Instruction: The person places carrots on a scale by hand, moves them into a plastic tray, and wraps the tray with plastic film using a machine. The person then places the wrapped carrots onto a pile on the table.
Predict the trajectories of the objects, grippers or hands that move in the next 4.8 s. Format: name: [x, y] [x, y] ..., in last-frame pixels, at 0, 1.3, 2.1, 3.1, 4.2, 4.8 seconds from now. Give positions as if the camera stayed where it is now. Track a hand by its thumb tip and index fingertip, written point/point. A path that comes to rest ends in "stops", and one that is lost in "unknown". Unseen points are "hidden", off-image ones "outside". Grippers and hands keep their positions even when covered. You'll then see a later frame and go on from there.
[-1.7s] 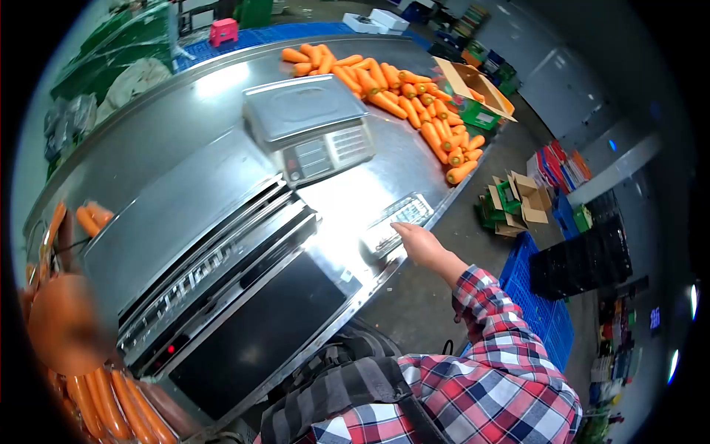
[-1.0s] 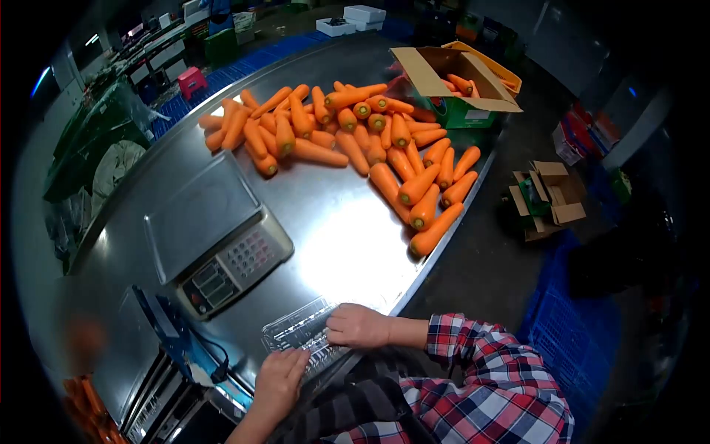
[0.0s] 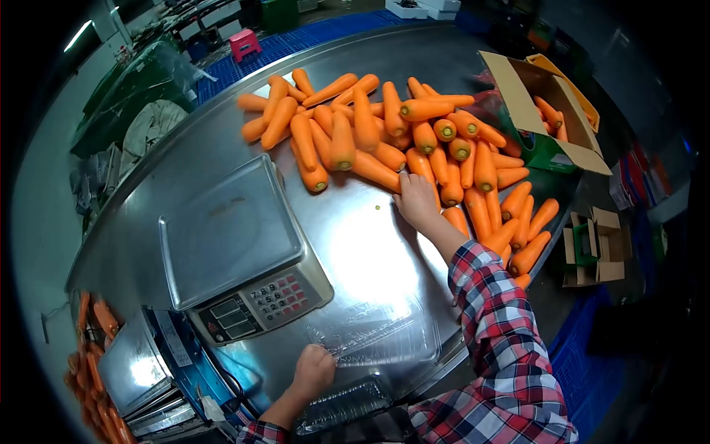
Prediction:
clear plastic tray: [361, 336] [320, 388] [313, 339] [304, 359] [301, 367] [226, 282]
clear plastic tray: [388, 346] hidden [369, 348] [377, 323] stops
orange carrot: [375, 172] [324, 381] [294, 349] [298, 352] [294, 376] [223, 290]
orange carrot: [500, 238] [500, 238] [500, 238] [414, 274] [306, 352] [229, 263]
left hand: [336, 361]/[331, 361] [300, 402]/[288, 400] [288, 377]/[276, 354] [290, 376]/[273, 355] [277, 386]/[255, 362] [196, 304]/[183, 279]
right hand: [398, 200]/[404, 184] [360, 393]/[352, 380] [405, 354]/[408, 343] [424, 296]/[424, 258] [339, 339]/[347, 334] [264, 256]/[275, 243]

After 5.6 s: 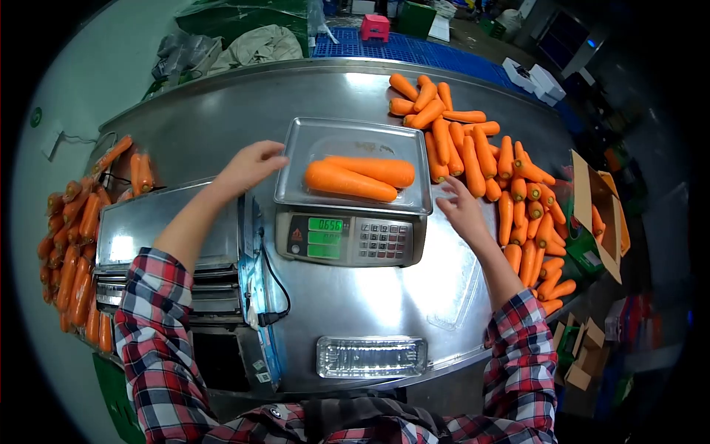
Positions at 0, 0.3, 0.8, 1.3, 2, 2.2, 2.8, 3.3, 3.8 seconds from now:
orange carrot: [348, 183] [349, 183] [318, 104] [315, 110] [327, 140] [327, 146] [323, 172] [310, 160] [341, 180]
left hand: [288, 162]/[284, 149] [328, 192]/[330, 156] [288, 129]/[284, 102] [286, 130]/[280, 108] [300, 156]/[295, 131] [299, 160]/[296, 134] [297, 185]/[299, 155] [283, 173]/[282, 145] [316, 190]/[319, 161]
right hand: [438, 198]/[442, 180] [402, 189]/[396, 165] [421, 177]/[421, 162] [426, 178]/[429, 163] [424, 181]/[427, 164] [427, 181]/[430, 168] [428, 182]/[432, 166] [423, 181]/[428, 163] [406, 187]/[409, 165]

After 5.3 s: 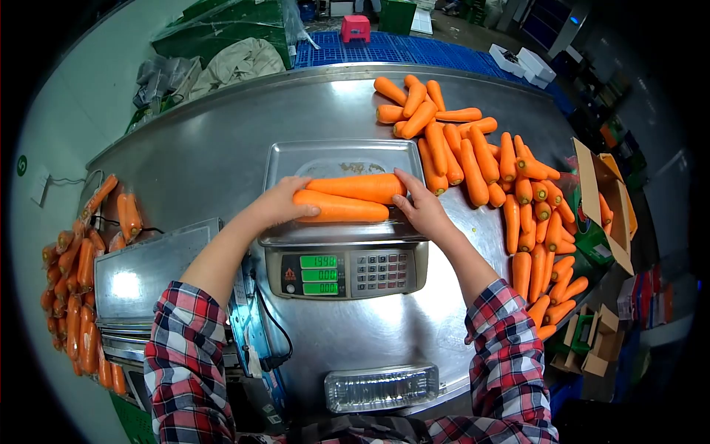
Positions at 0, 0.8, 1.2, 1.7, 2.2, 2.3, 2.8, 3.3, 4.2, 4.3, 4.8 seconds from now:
clear plastic tray: [349, 201] [350, 202] [361, 199] [352, 199] [335, 200] [333, 200] [344, 199] [344, 198] [348, 198] [342, 195] [213, 152]
orange carrot: [339, 208] [339, 207] [347, 209] [346, 208] [336, 205] [336, 205] [346, 204] [343, 204] [344, 203] [337, 199] [193, 166]
orange carrot: [358, 188] [361, 188] [383, 183] [597, 265] [629, 228] [629, 228] [629, 228] [629, 228] hidden hidden hidden
orange carrot: [548, 270] [548, 270] [548, 270] [548, 270] [548, 270] [548, 270] [544, 270] [567, 273] [443, 182] [446, 186] [382, 219]
left hand: [316, 208]/[307, 179] [314, 213]/[304, 176] [315, 225]/[320, 183] [303, 225]/[313, 180] [292, 218]/[301, 178] [289, 218]/[299, 183] [301, 218]/[308, 183] [303, 218]/[305, 180] [314, 221]/[324, 186] [308, 218]/[317, 184] [181, 208]/[174, 167]
right hand: [395, 197]/[398, 171] [405, 203]/[406, 170] [406, 207]/[407, 180] [581, 278]/[577, 275] [586, 247]/[587, 242] [573, 256]/[575, 253] [548, 252]/[554, 240] [569, 265]/[578, 244] [464, 185]/[481, 192] [463, 189]/[483, 195] [413, 233]/[444, 211]

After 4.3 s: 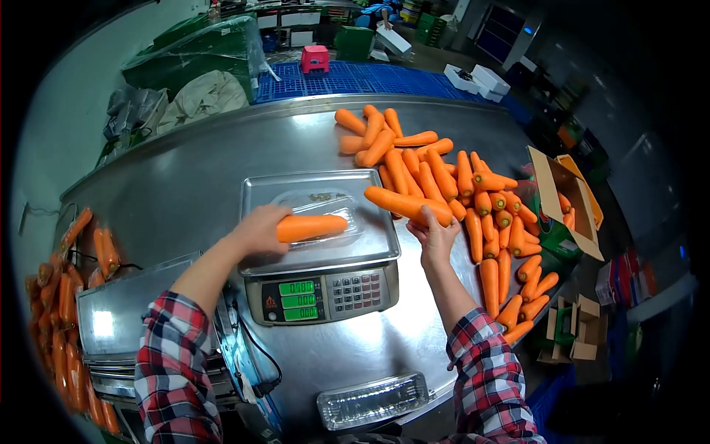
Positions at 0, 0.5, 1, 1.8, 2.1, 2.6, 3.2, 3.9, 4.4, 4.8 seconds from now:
clear plastic tray: [315, 223] [201, 184] [123, 276] [118, 329] [111, 340] [110, 342] [115, 340] [108, 341] stops
orange carrot: [309, 228] [181, 200] [110, 300] [103, 338] [106, 345] [106, 351] [110, 350] [104, 349] stops
orange carrot: [408, 206] [353, 243] [348, 242] [243, 284] [112, 323] stops
clear plastic wrapping film: hidden hidden hidden [140, 377] [140, 377] [140, 377] [140, 377] [138, 373] [103, 372] [133, 325]
left hand: [284, 247]/[290, 215] [168, 241]/[159, 201] [106, 328]/[93, 294] [100, 354]/[94, 326] [102, 355]/[88, 329] [99, 360]/[87, 336] [86, 340]/[87, 322] [95, 382]/[91, 384] unknown
right hand: [425, 207]/[444, 211] [383, 252]/[409, 230] [413, 246]/[430, 222] [267, 314]/[284, 284] [134, 344]/[120, 312] [135, 346]/[123, 314] [139, 341]/[135, 313] [166, 384]/[179, 390] [133, 375]/[146, 389] [125, 302]/[138, 302]

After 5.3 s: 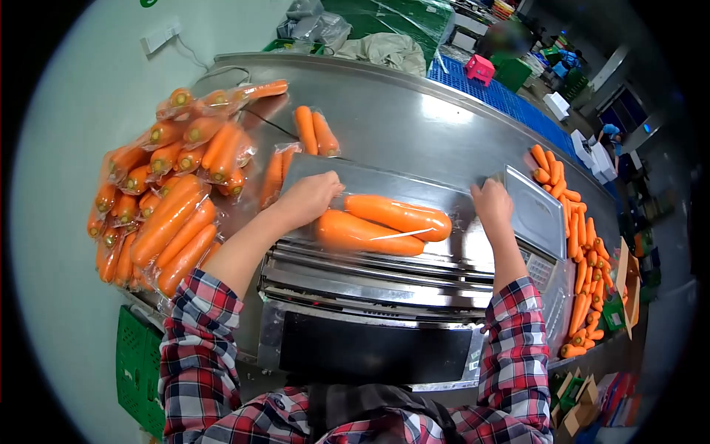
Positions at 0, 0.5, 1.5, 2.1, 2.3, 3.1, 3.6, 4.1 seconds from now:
clear plastic tray: [383, 226] [382, 228] [353, 367] [327, 436] [297, 435] [279, 370] [135, 130] hidden
orange carrot: [368, 234] [369, 235] [341, 379] [298, 435] [269, 434] [261, 382] [132, 130] hidden
orange carrot: [399, 216] [398, 218] [365, 355] [350, 441] [330, 443] [301, 366] [143, 131] hidden
clear plastic wrapping film: [394, 225] [378, 228] [349, 360] [348, 424] [331, 421] [299, 359] [135, 129] hidden
left hand: [341, 187]/[330, 189] [322, 202]/[317, 216] [274, 364]/[277, 370] [267, 409]/[281, 394] [304, 408]/[316, 397] [214, 329]/[233, 334] [120, 145]/[123, 138] [181, 173]/[197, 182]
right hand: [466, 188]/[475, 189] [453, 230]/[446, 235] [424, 348]/[430, 347] [342, 412]/[331, 403] [322, 405]/[312, 404] [384, 367]/[365, 359] [431, 353]/[419, 348] [513, 325]/[516, 320]

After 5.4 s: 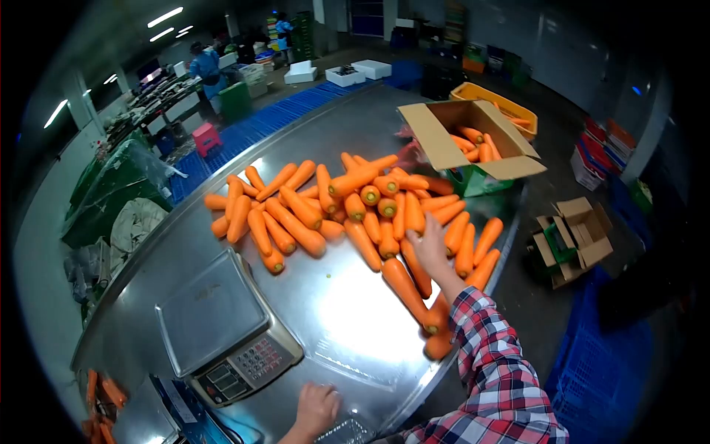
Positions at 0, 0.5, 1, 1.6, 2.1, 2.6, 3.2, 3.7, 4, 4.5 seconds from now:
clear plastic tray: [357, 361] [357, 361] [357, 361] [357, 361] [357, 361] [357, 361] [357, 361] [357, 361] [355, 392] [360, 389]
orange carrot: [414, 214] [414, 236] [236, 332] [206, 317] [206, 317] [182, 295] [342, 386] [341, 396] stops
orange carrot: [301, 208] [301, 208] [301, 208] [301, 208] [307, 215] [347, 334] [384, 356] [371, 378] [362, 384] [366, 380]
left hand: [341, 403]/[340, 387] [351, 396]/[343, 384] [242, 342]/[234, 330] [183, 332]/[174, 323] [152, 312]/[143, 307] [186, 303]/[174, 299] [331, 402]/[322, 378] [333, 407]/[315, 381] [330, 406]/[316, 373] [322, 404]/[317, 379]
right hand: [409, 236]/[422, 219] [417, 251]/[422, 233] [280, 389]/[259, 360] [318, 224]/[325, 219] [311, 218]/[318, 223] [381, 338]/[366, 329] [405, 349]/[401, 335] [394, 380]/[382, 364] [388, 390]/[381, 370] [406, 383]/[402, 368]

